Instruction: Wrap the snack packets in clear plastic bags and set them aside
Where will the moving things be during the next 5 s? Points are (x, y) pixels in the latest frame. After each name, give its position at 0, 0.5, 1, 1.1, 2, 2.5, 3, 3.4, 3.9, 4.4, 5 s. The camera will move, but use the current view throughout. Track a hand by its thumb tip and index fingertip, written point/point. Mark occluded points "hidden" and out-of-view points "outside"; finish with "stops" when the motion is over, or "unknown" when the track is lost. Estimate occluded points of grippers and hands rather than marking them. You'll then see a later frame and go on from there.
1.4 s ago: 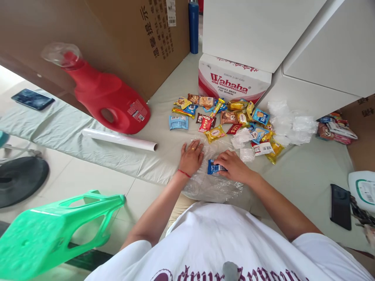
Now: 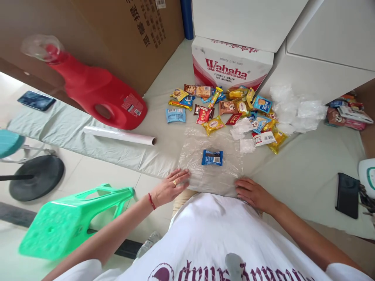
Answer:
dark blue snack packet: (212, 158) (212, 158) (214, 158) (215, 157) (216, 157) (210, 159) (210, 157) (207, 156) (206, 149) (207, 148) (210, 147)
clear plastic wrap sheet: (211, 162) (212, 151) (214, 151) (214, 151) (215, 152) (208, 157) (199, 158) (195, 159) (193, 153) (201, 149) (217, 150)
left hand: (184, 189)/(190, 187) (186, 144)/(182, 144) (203, 161)/(209, 159) (211, 159)/(213, 157) (212, 155)/(212, 157) (206, 157)/(207, 161) (191, 152)/(192, 146) (177, 166)/(183, 170) (171, 162)/(174, 166) (192, 153)/(190, 153) (211, 149)/(203, 137)
right hand: (239, 196)/(234, 194) (239, 151)/(241, 156) (218, 134)/(222, 129) (218, 135)/(220, 131) (218, 135)/(218, 135) (218, 165)/(212, 167) (215, 165)/(211, 171) (213, 165)/(211, 165) (212, 155)/(204, 152) (210, 154)/(203, 152) (225, 150)/(225, 146)

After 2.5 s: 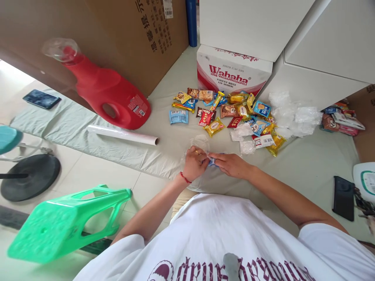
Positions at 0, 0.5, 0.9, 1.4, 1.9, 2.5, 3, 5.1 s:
dark blue snack packet: (212, 161) (211, 159) (208, 157) (208, 151) (208, 149) (211, 149) (225, 155) hidden
clear plastic wrap sheet: (210, 158) (202, 159) (197, 159) (195, 154) (203, 150) (220, 152) (230, 156) hidden
left hand: (208, 157)/(209, 162) (194, 152)/(195, 147) (180, 166)/(185, 171) (174, 162)/(176, 166) (194, 154)/(193, 154) (213, 150)/(205, 139) (222, 165)/(228, 155) (200, 164)/(203, 162)
right hand: (219, 165)/(214, 168) (217, 166)/(213, 172) (215, 166)/(213, 165) (214, 156)/(206, 153) (212, 155)/(205, 153) (226, 152)/(226, 147) (233, 152)/(225, 156) unknown

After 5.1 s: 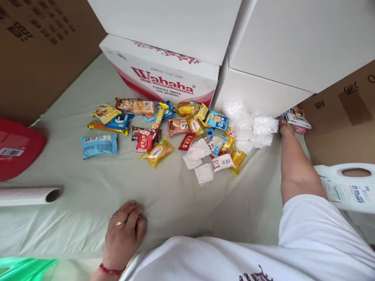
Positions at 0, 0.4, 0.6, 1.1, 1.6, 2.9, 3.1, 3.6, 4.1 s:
clear plastic bag: hidden hidden (243, 129) (219, 163) (181, 198) (162, 220) (163, 220) (165, 223) (168, 222)
bunch of folded plastic bags: (196, 153) (196, 153) (196, 153) (196, 153) (196, 153) (197, 158) (198, 159) (251, 116) (257, 118)
left hand: (139, 215)/(143, 212) (139, 215)/(142, 213) (137, 217)/(141, 214) (161, 205)/(170, 201) (165, 205)/(163, 201) (150, 209)/(150, 208) (152, 209)/(151, 209) (154, 211)/(154, 210) (156, 209)/(156, 209)

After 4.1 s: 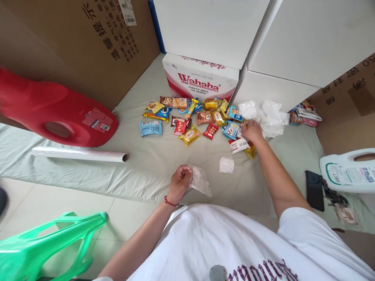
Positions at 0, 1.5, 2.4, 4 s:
clear plastic bag: (200, 180) (192, 179) (206, 176) (207, 180)
golden yellow snack packet: (251, 151) (239, 138) (241, 132) (241, 132)
left hand: (192, 169)/(190, 172) (183, 168)/(179, 171) (198, 183)/(195, 178) unknown
right hand: (242, 126)/(245, 125) (239, 147)/(244, 136) (212, 157)/(215, 159) (220, 175)/(218, 178)

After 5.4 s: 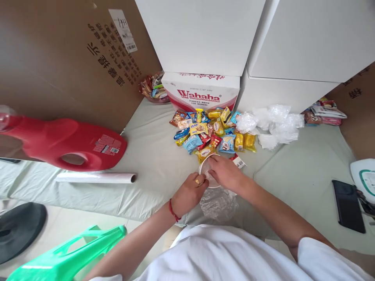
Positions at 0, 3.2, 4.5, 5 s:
pink plastic bowl: (155, 89) (144, 124) (334, 185) (329, 142)
left hand: (204, 184)/(208, 185) (151, 141)/(150, 142) (258, 186)/(258, 179) (208, 190)/(207, 193)
right hand: (212, 171)/(208, 166) (282, 180)/(282, 181) (346, 231)/(339, 226) (316, 157)/(314, 156)

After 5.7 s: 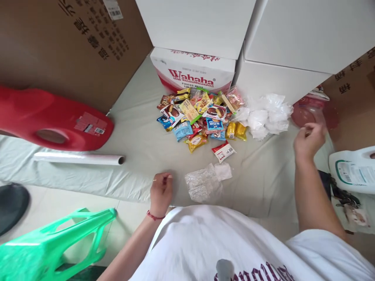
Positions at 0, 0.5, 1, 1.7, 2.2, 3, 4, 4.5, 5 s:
clear plastic bag: (202, 184) (192, 171) (190, 168) (206, 169) (208, 176) (208, 183) (204, 181) (212, 175) (198, 164)
small folded plastic bag: (223, 172) (252, 141) hidden hidden hidden hidden hidden hidden hidden
left hand: (172, 175)/(172, 174) (177, 173)/(176, 175) (183, 182)/(185, 184) (199, 167)/(198, 169) (203, 170)/(200, 169) (178, 176)/(176, 175) (192, 170)/(190, 170) (188, 167)/(191, 170) (175, 157)/(175, 166)
right hand: (303, 128)/(305, 123) (252, 142)/(254, 138) (200, 169)/(196, 173) (205, 172)/(204, 172) (208, 171)/(209, 169) (226, 168)/(225, 165) (206, 167)/(203, 165) (195, 169)/(190, 169) (217, 196)/(212, 195)

